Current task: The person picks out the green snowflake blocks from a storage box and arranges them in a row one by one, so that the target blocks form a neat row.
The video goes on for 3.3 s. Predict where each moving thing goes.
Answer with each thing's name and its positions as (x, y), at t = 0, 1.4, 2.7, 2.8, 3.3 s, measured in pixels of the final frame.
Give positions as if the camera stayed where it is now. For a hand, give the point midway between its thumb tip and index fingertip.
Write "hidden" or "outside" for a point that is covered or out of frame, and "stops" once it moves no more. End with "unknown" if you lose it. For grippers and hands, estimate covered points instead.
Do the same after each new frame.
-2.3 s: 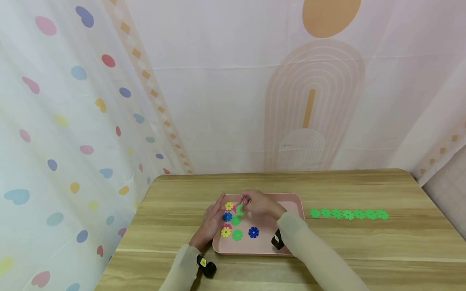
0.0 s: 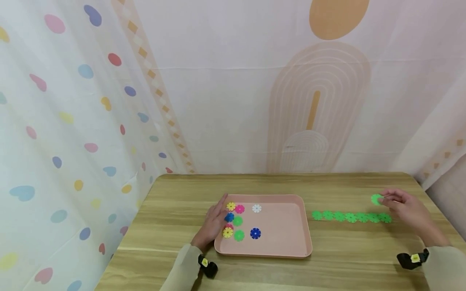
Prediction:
green snowflake block: (376, 200) (397, 217) hidden hidden (398, 218)
right hand: (364, 197) (387, 211) (368, 201) (358, 198) (300, 190)

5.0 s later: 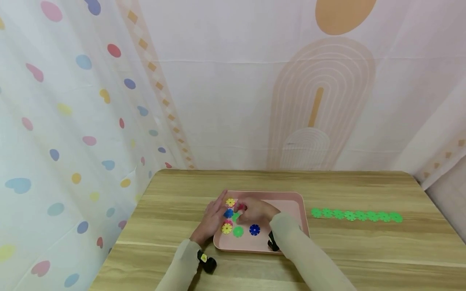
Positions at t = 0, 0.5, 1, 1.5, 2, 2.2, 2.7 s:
green snowflake block: (236, 217) (236, 217) (238, 217) (240, 216) (244, 209) (250, 204) (267, 196)
right hand: (225, 217) (226, 216) (229, 216) (231, 214) (235, 205) (240, 200) (257, 193)

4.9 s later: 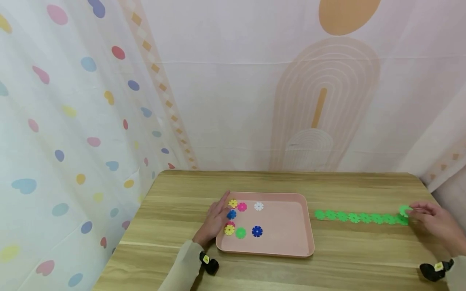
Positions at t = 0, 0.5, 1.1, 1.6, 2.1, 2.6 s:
green snowflake block: (406, 212) (413, 217) (413, 219) (412, 219) (413, 221) hidden
right hand: (396, 206) (405, 213) (406, 215) (406, 215) (402, 210) unknown

